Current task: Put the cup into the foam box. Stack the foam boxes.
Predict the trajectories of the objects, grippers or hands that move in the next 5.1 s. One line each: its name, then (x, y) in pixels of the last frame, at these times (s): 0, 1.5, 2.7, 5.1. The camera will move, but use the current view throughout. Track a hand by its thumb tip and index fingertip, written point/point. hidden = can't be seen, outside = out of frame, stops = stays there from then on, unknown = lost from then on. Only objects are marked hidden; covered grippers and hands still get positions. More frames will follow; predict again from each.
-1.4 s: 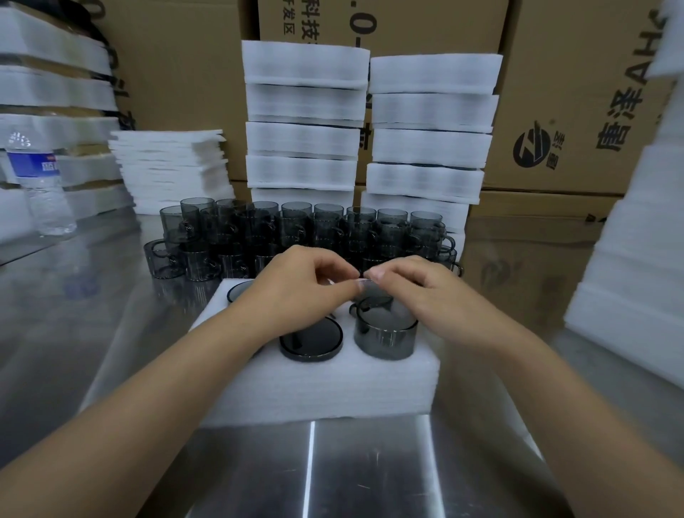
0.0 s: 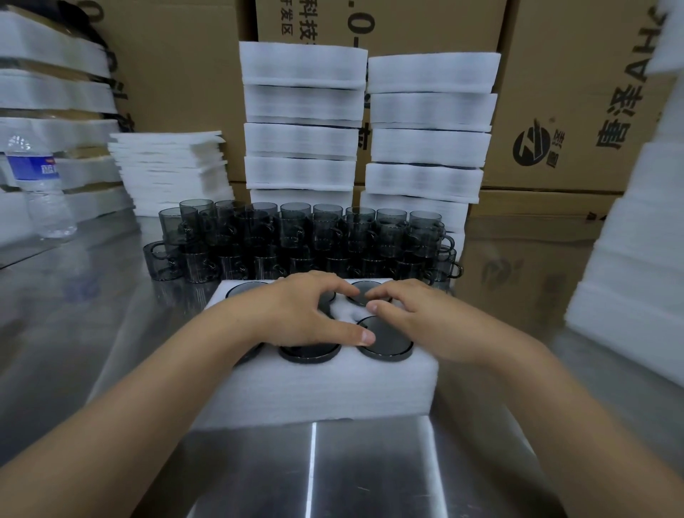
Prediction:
white foam box: (315, 368) (315, 368) (345, 371) (511, 229)
smoky glass cup: (385, 337) (383, 336) (425, 361) hidden
left hand: (375, 334)/(369, 288) (313, 328)/(315, 317) (300, 311)/(307, 300) (551, 236)/(549, 234)
right hand: (365, 301)/(356, 292) (365, 300)/(359, 301) (398, 304)/(440, 332) (525, 278)/(522, 269)

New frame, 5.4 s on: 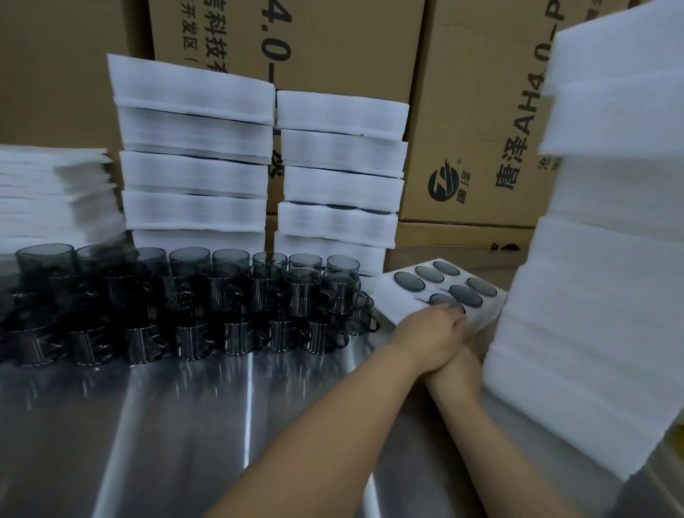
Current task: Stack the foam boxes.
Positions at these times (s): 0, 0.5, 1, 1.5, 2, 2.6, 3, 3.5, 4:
white foam box: (433, 299) (436, 312) (434, 310) (442, 319) stops
white foam box: (620, 45) (620, 45) (620, 45) (620, 45) outside (450, 24) (276, 245) (225, 373) (225, 434)
left hand: (460, 318)/(458, 320) (361, 435)/(371, 370) (291, 419)/(309, 373) (286, 428)/(307, 403) (286, 425)/(307, 410) (252, 407)/(274, 394) (61, 344)/(88, 331) (99, 341)/(106, 350) (119, 330)/(135, 336)
right hand: (444, 341)/(448, 334) (453, 357)/(470, 312) (447, 337)/(451, 295) (481, 130)/(475, 119) (625, 36)/(659, 11) (506, 18)/outside (372, 318)/(365, 296) (330, 394)/(322, 388) (362, 359)/(338, 354)

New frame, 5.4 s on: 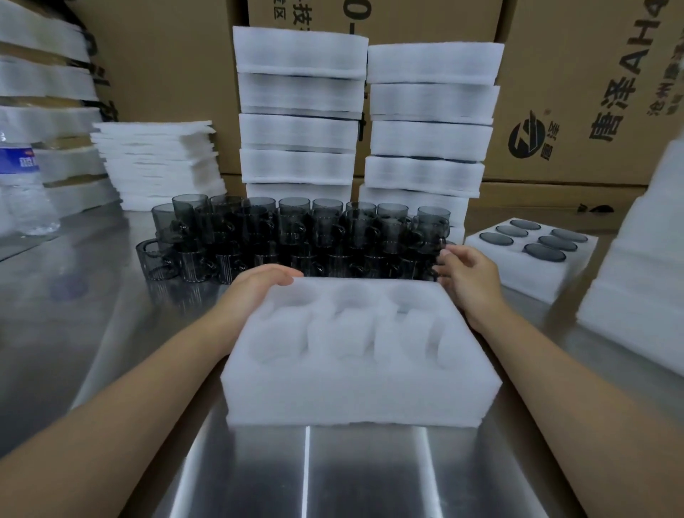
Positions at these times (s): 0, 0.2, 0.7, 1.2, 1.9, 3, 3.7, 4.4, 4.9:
white foam box: (358, 347) (361, 349) (387, 358) (387, 359) (391, 359) (379, 364) stops
smoky glass cup: (427, 231) (427, 231) (429, 232) (429, 234) (453, 150) (337, 241) (341, 253) stops
left hand: (286, 283)/(303, 278) (288, 285)/(307, 281) (304, 296)/(325, 292) (308, 296)/(326, 290) (308, 294)/(329, 292) (304, 227)/(308, 230) (330, 265)/(319, 237) (325, 266)/(327, 239) (324, 270)/(327, 240)
right hand: (443, 251)/(440, 247) (437, 246)/(438, 240) (433, 250)/(425, 241) (438, 242)/(438, 250) (476, 155)/(464, 161) (355, 249)/(352, 257) (348, 277)/(350, 294) (343, 283)/(355, 302) (341, 284)/(361, 305)

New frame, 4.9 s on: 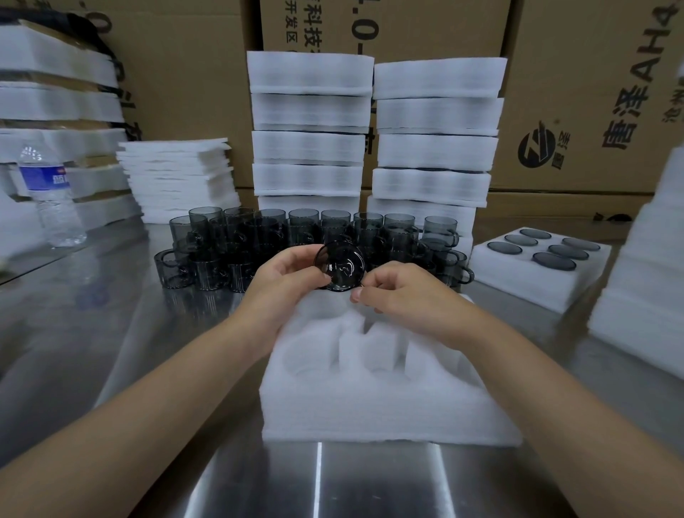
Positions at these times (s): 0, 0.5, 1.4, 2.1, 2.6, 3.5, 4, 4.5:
smoky glass cup: (341, 264) (336, 255) (318, 279) (319, 305) (322, 305) (324, 302) (324, 302) (318, 300)
smoky glass cup: hidden hidden (399, 240) (399, 240) (399, 240) (398, 239) (400, 242) (388, 212)
left hand: (329, 277)/(332, 248) (330, 269)/(329, 242) (329, 293)/(334, 241) (333, 285)/(338, 260) (340, 308)/(342, 287) (347, 304)/(349, 283) (345, 303)/(349, 283) (338, 306)/(345, 287)
right hand: (346, 291)/(364, 311) (341, 284)/(350, 300) (359, 248)/(347, 285) (356, 252)/(346, 290) (358, 258)/(351, 292) (404, 243)/(409, 223) (407, 242)/(406, 237) (397, 204)/(397, 206)

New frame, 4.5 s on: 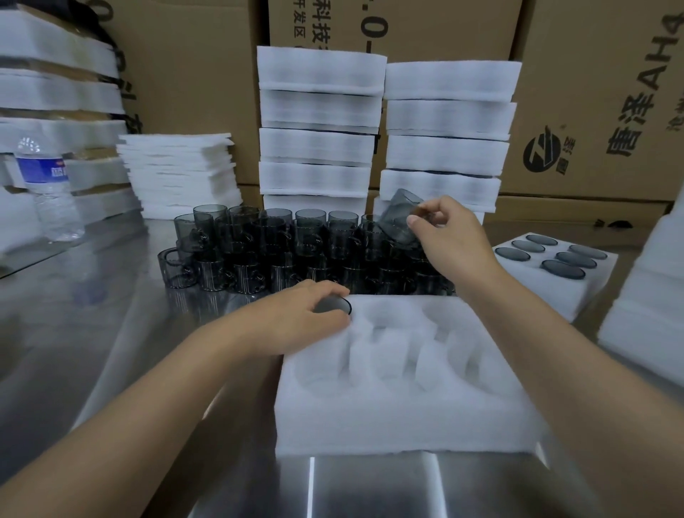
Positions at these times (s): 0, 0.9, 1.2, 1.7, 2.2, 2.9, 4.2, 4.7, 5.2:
white foam box: (404, 374) (387, 380) stops
smoky glass cup: (402, 217) (362, 251) (358, 244) (357, 251) (355, 256) (354, 259) (378, 295) (378, 303) (378, 313)
left hand: (351, 313)/(356, 292) (348, 250)/(343, 238) (345, 251)/(340, 225) (330, 258)/(346, 233) (329, 261)/(347, 241) (328, 265)/(348, 243) (356, 290)/(365, 256) (357, 292)/(368, 264) (368, 323)/(381, 304)
right hand: (411, 209)/(411, 211) (379, 236)/(388, 211) (366, 249)/(381, 208) (355, 270)/(367, 215) (357, 275)/(366, 224) (358, 280)/(362, 225) (364, 288)/(360, 256) (359, 272)/(350, 264) (379, 286)/(367, 299)

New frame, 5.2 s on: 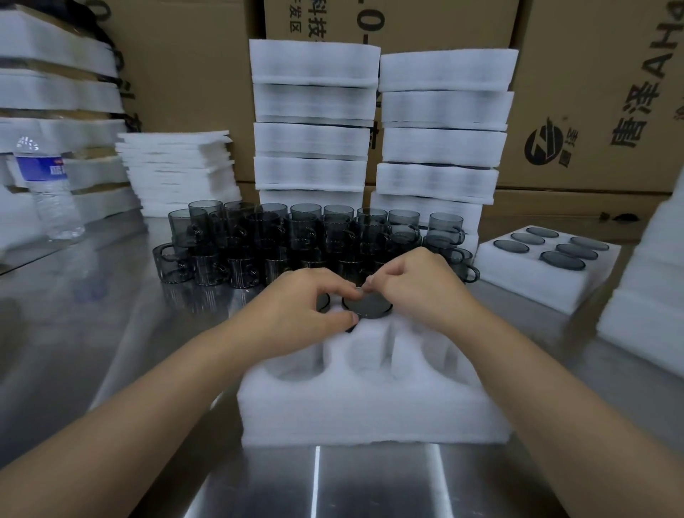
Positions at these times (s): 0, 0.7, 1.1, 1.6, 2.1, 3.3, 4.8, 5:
smoky glass cup: (372, 233) (372, 233) (388, 233) (371, 252) (374, 256) (363, 256) (414, 275) (434, 281)
left hand: (358, 313)/(372, 294) (360, 311)/(371, 303) (358, 312)/(369, 304) (360, 312)/(374, 308) (345, 282)/(353, 260) (343, 267)/(346, 245) (351, 267)/(356, 249) (349, 271)/(357, 257)
right hand: (371, 277)/(358, 291) (391, 246)/(384, 206) (398, 229)/(397, 230) (377, 249)/(379, 252) (378, 256)/(382, 261) (365, 284)/(368, 220) (399, 262)/(397, 242) (421, 268)/(413, 257)

